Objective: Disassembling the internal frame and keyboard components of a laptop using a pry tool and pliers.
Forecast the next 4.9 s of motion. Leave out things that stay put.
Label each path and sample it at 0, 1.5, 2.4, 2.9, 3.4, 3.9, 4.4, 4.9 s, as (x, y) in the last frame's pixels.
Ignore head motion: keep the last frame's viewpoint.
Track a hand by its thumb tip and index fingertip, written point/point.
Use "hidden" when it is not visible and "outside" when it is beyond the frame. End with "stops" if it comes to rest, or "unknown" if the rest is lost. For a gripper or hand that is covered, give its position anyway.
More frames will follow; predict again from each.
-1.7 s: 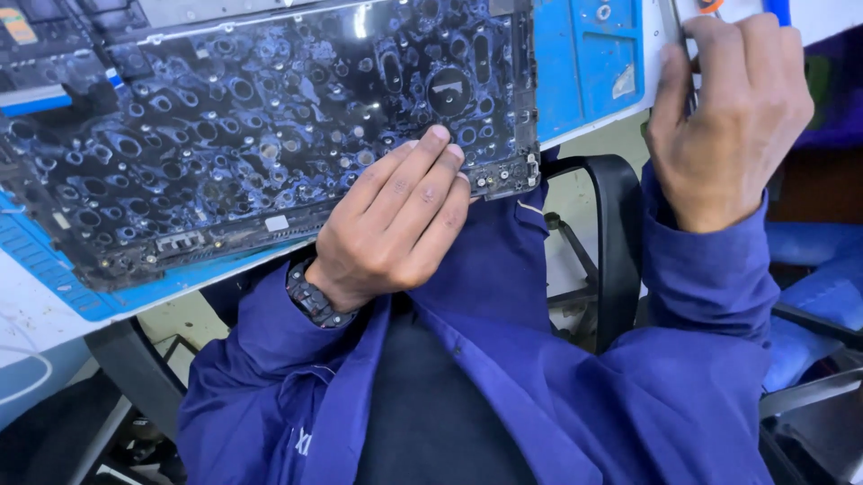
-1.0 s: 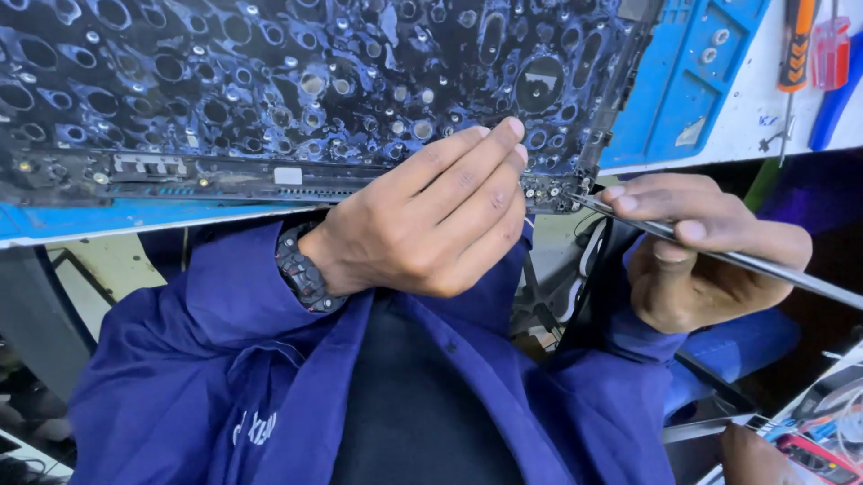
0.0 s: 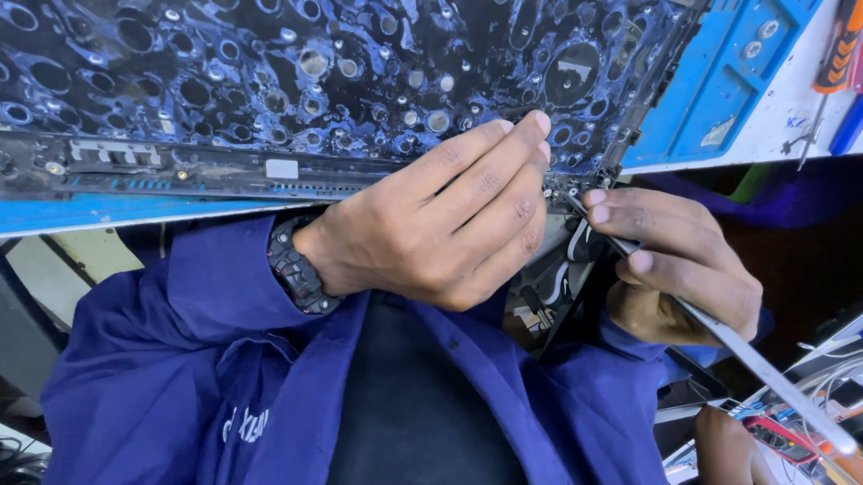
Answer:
long metal tweezers: (704, 321) (730, 277) (719, 301) (722, 316) (723, 272) (722, 280) (738, 304) outside
left hand: (553, 209)/(540, 179) (556, 197)/(541, 178) (556, 198)/(542, 177) (538, 221)/(527, 184) (528, 224)/(517, 184) (534, 224)/(521, 189) (535, 206)/(527, 188) (568, 202)/(546, 199)
right hand: (634, 268)/(632, 263) (656, 251)/(692, 239) (637, 261)/(672, 237) (588, 272)/(645, 247) (605, 238)/(646, 218) (590, 250)/(633, 226) (670, 257)/(707, 245) outside

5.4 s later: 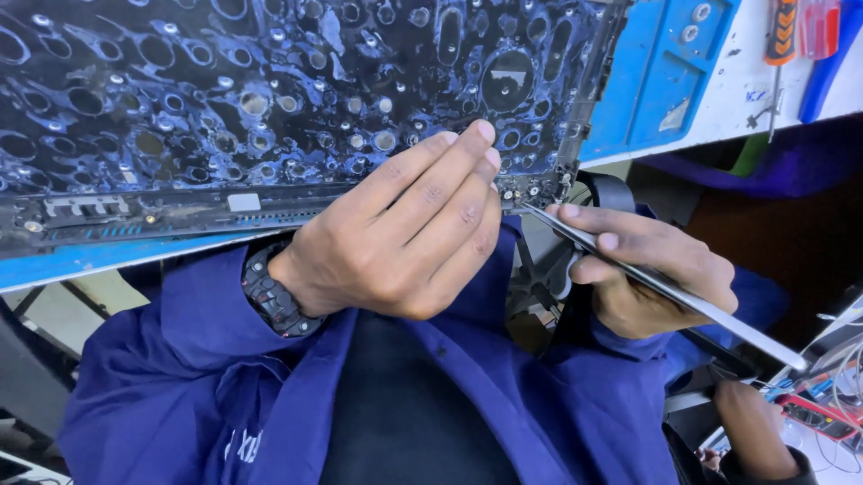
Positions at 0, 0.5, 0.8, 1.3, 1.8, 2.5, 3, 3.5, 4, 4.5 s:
long metal tweezers: (663, 286) (672, 256) (665, 272) (657, 282) (649, 273) (531, 303) (673, 291) (759, 212) (688, 291) (670, 280)
left hand: (501, 200)/(493, 189) (504, 195)/(491, 182) (498, 191)/(489, 181) (500, 193)/(491, 179) (496, 189)/(488, 176) (491, 201)/(490, 182) (498, 194)/(489, 186) (506, 177)/(499, 188) (507, 186)/(496, 183) (502, 182)/(492, 174)
right hand: (575, 271)/(604, 242) (582, 244)/(606, 223) (569, 248)/(594, 232) (578, 259)/(604, 241) (566, 248)/(600, 232) (510, 264)/(518, 262) (636, 261)/(661, 237) (713, 169)/(739, 148) (603, 277)/(662, 246) (578, 267)/(626, 250)

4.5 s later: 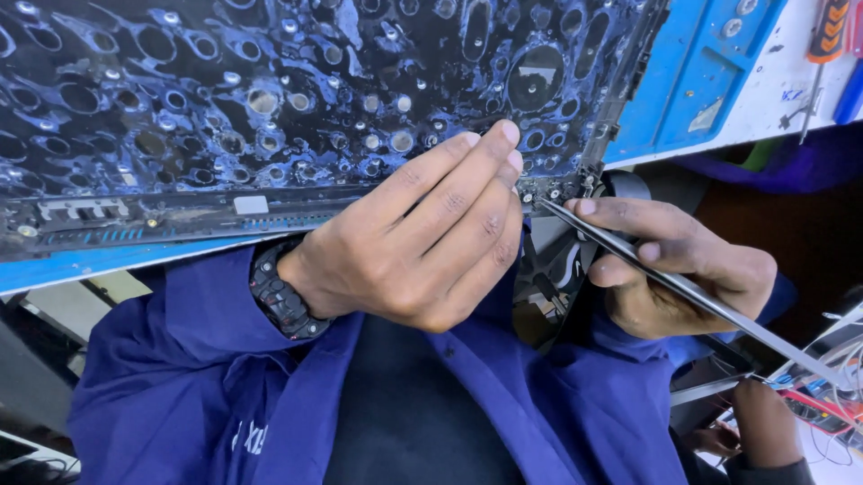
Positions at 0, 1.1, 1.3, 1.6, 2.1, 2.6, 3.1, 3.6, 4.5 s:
long metal tweezers: (694, 295) (647, 305) (657, 302) (650, 322) (567, 339) (639, 306) (682, 320) (644, 234) (636, 219)
left hand: (527, 194)/(515, 183) (517, 205)/(508, 189) (517, 201)/(506, 188) (515, 210)/(505, 193) (512, 214)/(507, 192) (512, 212)/(503, 195) (514, 206)/(505, 194) (526, 214)/(513, 200) (527, 147)/(527, 196)
right hand: (597, 276)/(649, 260) (582, 293)/(630, 285) (589, 289)/(640, 278) (572, 278)/(622, 289) (540, 277)/(562, 299) (579, 284)/(624, 277) (606, 299)/(637, 271) (613, 255)/(625, 202) (586, 215)/(596, 208)

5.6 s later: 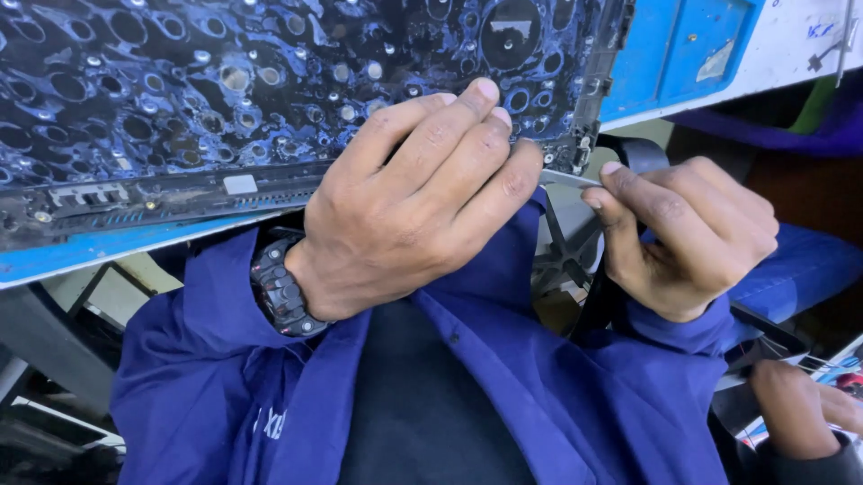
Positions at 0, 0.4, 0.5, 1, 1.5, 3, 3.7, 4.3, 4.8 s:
long metal tweezers: (627, 193) (619, 192) (618, 194) (622, 196) (711, 217) (718, 91) (809, 132) outside (665, 180)
left hand: (515, 120)/(517, 149) (514, 125)/(518, 164) (517, 126)/(519, 166) (522, 133)/(522, 162) (526, 133)/(531, 170) (500, 111)/(487, 135) (492, 109)/(487, 137) (500, 127)/(496, 150) (506, 123)/(494, 147)
right hand: (588, 183)/(603, 177) (578, 185)/(596, 181) (576, 187)/(593, 181) (582, 185)/(605, 188) (664, 214)/(678, 192) (674, 127)/(732, 60) outside/(844, 121) outside (662, 170)/(626, 131)

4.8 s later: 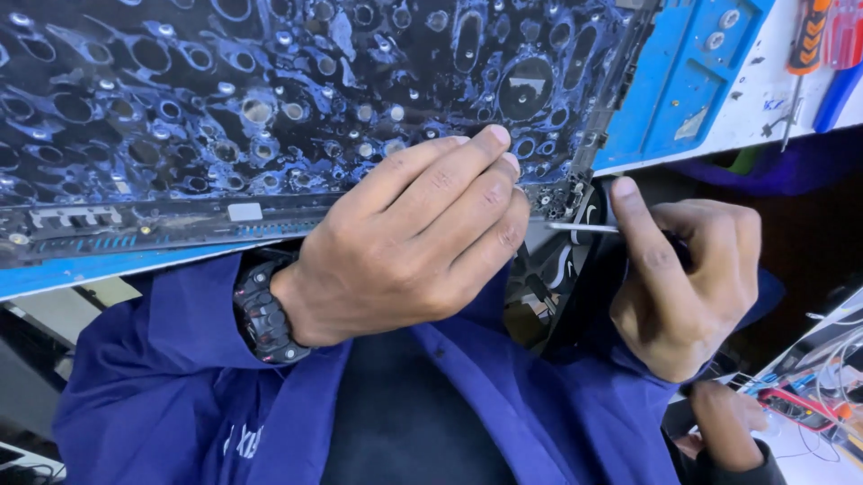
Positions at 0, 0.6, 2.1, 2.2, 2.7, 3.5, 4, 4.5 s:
long metal tweezers: (654, 232) (633, 223) (621, 228) (614, 222) (708, 252) (692, 311) (690, 295) (681, 282)
left hand: (527, 178)/(510, 197) (530, 178)/(526, 186) (530, 178)/(519, 199) (534, 182)/(526, 202) (533, 178)/(529, 197) (523, 174)/(510, 196) (526, 177)/(505, 187) (528, 173)/(525, 183)
right hand: (652, 223)/(621, 184) (615, 215)/(582, 189) (627, 213)/(574, 205) (618, 204)/(572, 203) (726, 252)/(697, 249) (715, 313)/(642, 263) (710, 283)/(644, 245) (626, 272)/(633, 242)

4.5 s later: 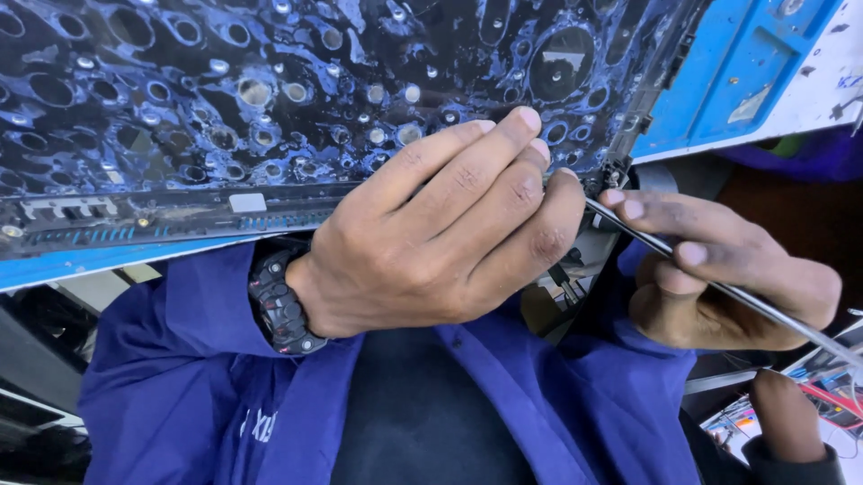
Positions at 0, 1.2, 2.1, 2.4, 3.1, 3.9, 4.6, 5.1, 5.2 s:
long metal tweezers: (735, 292) (725, 249) (701, 328) (711, 331) (825, 168) outside outside stops
left hand: (569, 169)/(565, 181) (569, 168)/(576, 187) (565, 169)/(577, 189) (560, 154)/(573, 196) (559, 261)/(528, 265) (535, 238)/(513, 251) (530, 216)/(512, 228) stops
right hand: (670, 278)/(680, 245) (692, 262)/(689, 230) (625, 301)/(643, 262) (623, 297)/(647, 262) (811, 169)/(844, 144) outside outside outside outside

